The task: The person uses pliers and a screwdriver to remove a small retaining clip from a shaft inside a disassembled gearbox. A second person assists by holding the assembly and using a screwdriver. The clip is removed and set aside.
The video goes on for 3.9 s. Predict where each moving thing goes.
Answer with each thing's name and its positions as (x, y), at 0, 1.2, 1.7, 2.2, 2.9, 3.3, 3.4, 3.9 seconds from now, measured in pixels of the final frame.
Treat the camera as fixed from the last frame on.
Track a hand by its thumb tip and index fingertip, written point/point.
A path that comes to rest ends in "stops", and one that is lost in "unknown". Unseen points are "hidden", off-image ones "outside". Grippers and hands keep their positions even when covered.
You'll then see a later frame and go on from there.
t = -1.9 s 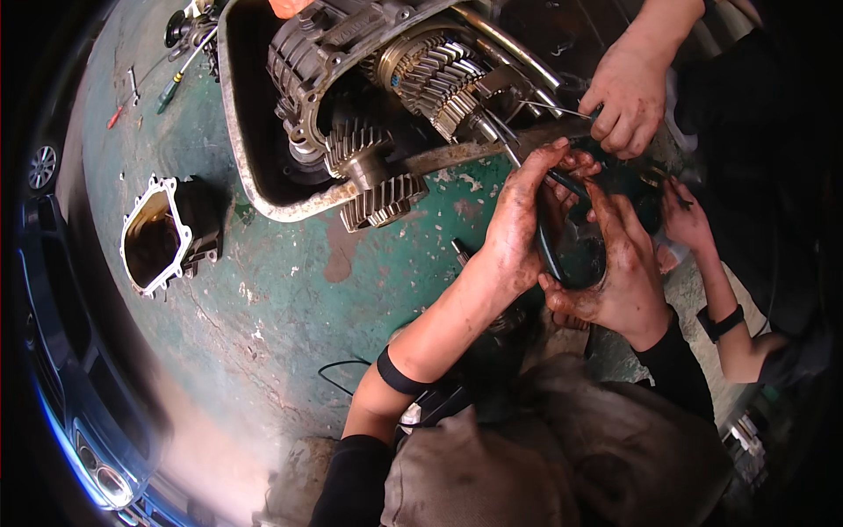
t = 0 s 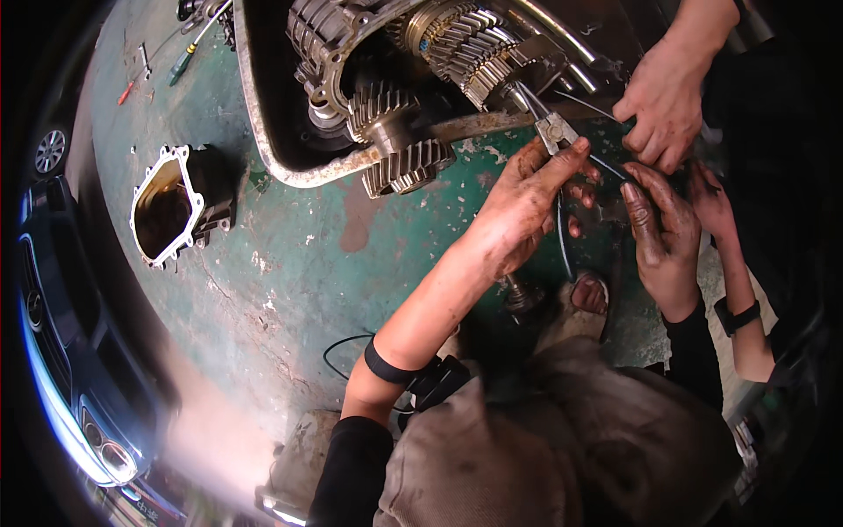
black-handled snap ring pliers: (558, 140) (555, 136) (560, 130) (557, 126) (558, 129) (556, 131) (568, 142) (551, 157)
left hand: (581, 139)/(584, 150) (573, 90)/(569, 121) (573, 94)/(560, 130) (574, 94)/(562, 128) (573, 95)/(561, 128) (574, 99)/(570, 126) (575, 97)/(572, 125) (589, 138)/(585, 167)
right hand: (630, 195)/(627, 173) (638, 206)/(552, 217) (631, 204)/(553, 208) (631, 204)/(554, 207) (628, 195)/(553, 207) (617, 197)/(564, 209) (586, 214)/(578, 224) (590, 247)/(558, 245)

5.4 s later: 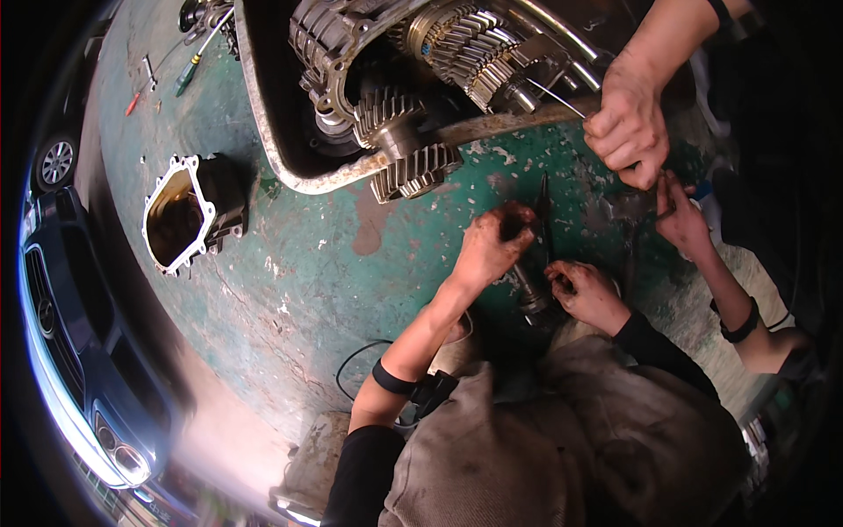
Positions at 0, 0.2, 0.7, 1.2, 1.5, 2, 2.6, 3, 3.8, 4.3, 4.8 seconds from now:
blue-handled forked pry screwdriver: hidden hidden (652, 218) (564, 301) (607, 235) (603, 162) (630, 114) (607, 154) (599, 168) (589, 173) (587, 180)
left hand: (528, 233)/(531, 216) (635, 249)/(610, 220) (577, 252)/(580, 239) (479, 282)/(495, 268) (453, 151)/(456, 136) (462, 157)/(449, 142) (459, 169)/(454, 150) stops
right hand: (553, 284)/(550, 273) (549, 290)/(553, 270) (615, 281)/(603, 267) (585, 328)/(567, 297) (616, 257)/(600, 245) (626, 157)/(595, 182) (628, 108)/(637, 151) (619, 143)/(606, 173) (617, 206)/(619, 161) (600, 212)/(609, 174) (591, 221)/(599, 187)

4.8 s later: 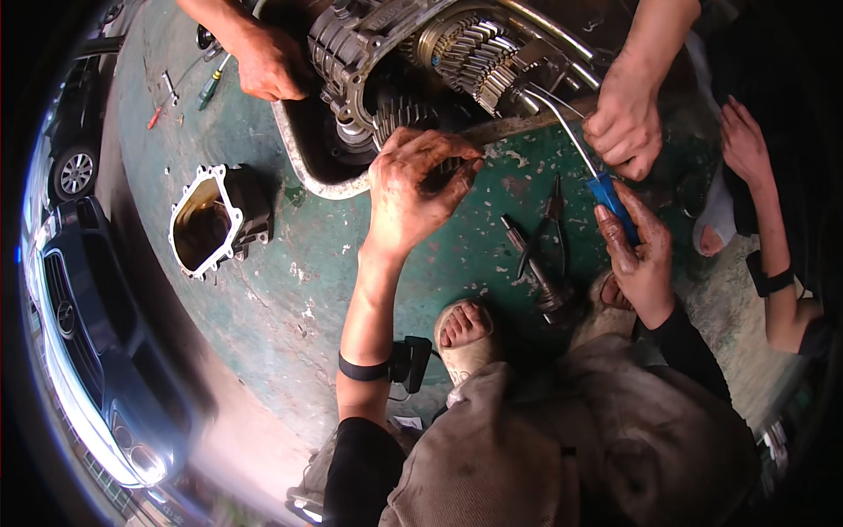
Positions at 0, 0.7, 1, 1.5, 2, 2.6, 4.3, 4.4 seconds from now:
blue-handled forked pry screwdriver: (594, 175) (612, 151) (620, 136) (609, 169) (598, 152) (631, 106) (614, 39) (613, 34)
left hand: (471, 167)/(468, 154) (461, 174)/(466, 149) (463, 181)/(472, 162) (464, 180)/(474, 170) (464, 172)/(472, 161) (461, 162)/(467, 150) stops
right hand: (600, 214)/(606, 181) (626, 182)/(627, 163) (636, 169)/(636, 159) (620, 204)/(622, 179) (607, 179)/(608, 160) (646, 128)/(641, 108) (635, 52)/(632, 35) (634, 49)/(630, 32)

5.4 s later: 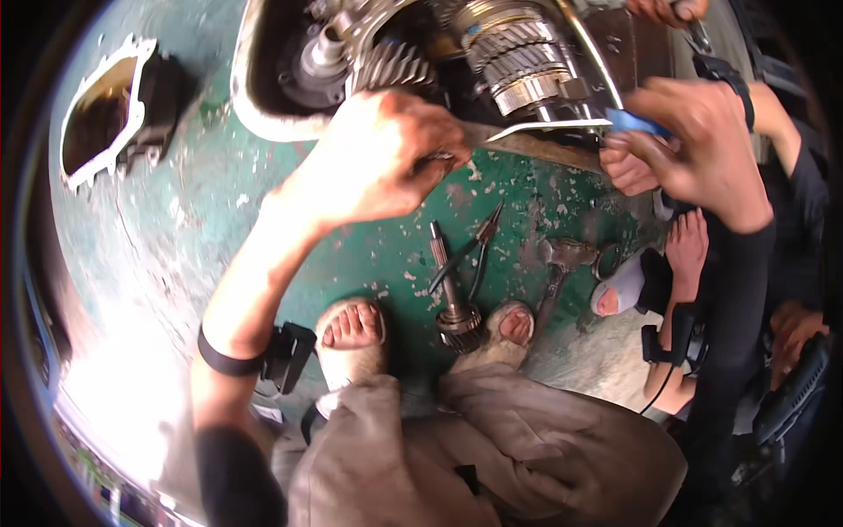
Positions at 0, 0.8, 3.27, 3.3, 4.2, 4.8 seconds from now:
blue-handled forked pry screwdriver: (603, 123) (592, 166) (490, 306) (487, 306) (485, 295) (524, 275)
left hand: (433, 161)/(450, 152) (423, 161)/(439, 148) (559, 37)/(525, 49) (557, 39)/(521, 50) (537, 57)/(515, 62) (520, 102)/(519, 74)
right hand: (635, 132)/(635, 106) (591, 182)/(593, 170) (493, 322)/(501, 297) (490, 322)/(497, 300) (485, 309)/(495, 296) (564, 117)/(525, 137)

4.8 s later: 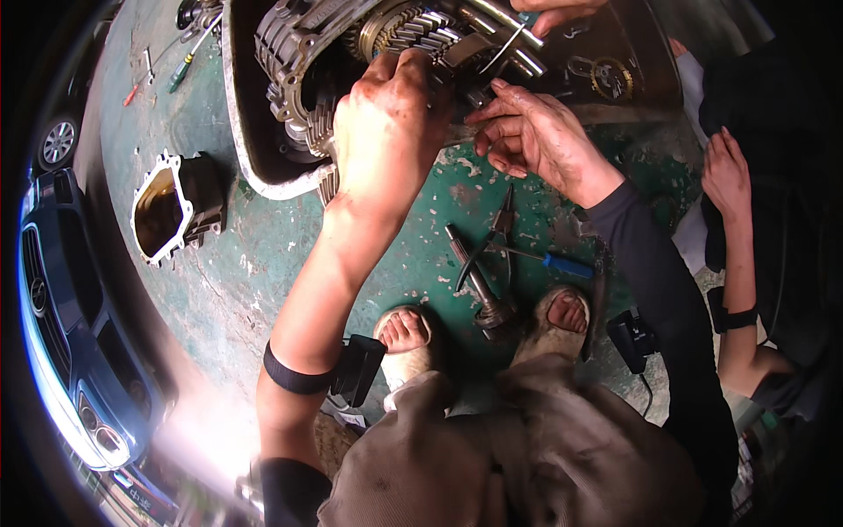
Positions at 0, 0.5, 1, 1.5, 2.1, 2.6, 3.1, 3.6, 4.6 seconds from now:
blue-handled forked pry screwdriver: (541, 258) (541, 258) (541, 258) (541, 258) (541, 258) (541, 258) (541, 258) (541, 258) (600, 224)
left hand: (443, 96)/(425, 73) (449, 99)/(439, 70) (446, 107)/(430, 87) (451, 84)/(438, 58) (447, 93)/(423, 96) (434, 90)/(423, 84) (437, 101)/(428, 90) (439, 108)/(425, 102) (418, 156)/(406, 143)
right hand: (499, 85)/(480, 121) (479, 84)/(494, 108) (478, 86)/(498, 114) (528, 77)/(503, 71) (535, 64)/(508, 64) (515, 99)/(497, 84) (510, 98)/(500, 105) (505, 95)/(514, 105) (620, 254)/(622, 232)

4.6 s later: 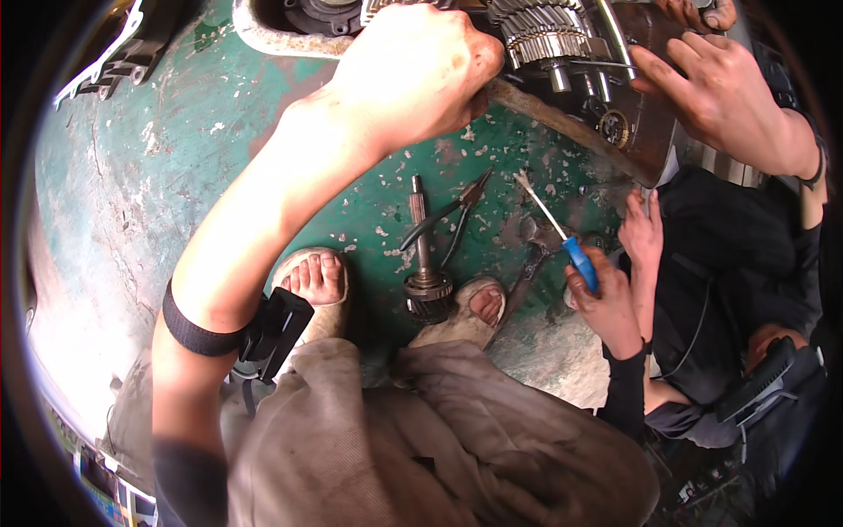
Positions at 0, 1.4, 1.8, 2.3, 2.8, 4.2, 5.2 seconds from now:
blue-handled forked pry screwdriver: (565, 238) (648, 178) (656, 198) (679, 147) (671, 133) (671, 95) (700, 54)
left hand: (470, 92)/(466, 73) (536, 40)/(519, 44) (532, 71)/(522, 29) (514, 79)/(518, 24) outside outside outside
right hand: (572, 270)/(578, 252) (651, 224)/(663, 180) (655, 240)/(668, 193) (679, 209)/(681, 150) (678, 185)/(677, 144) (688, 146)/(673, 112) (692, 82)/(675, 64)

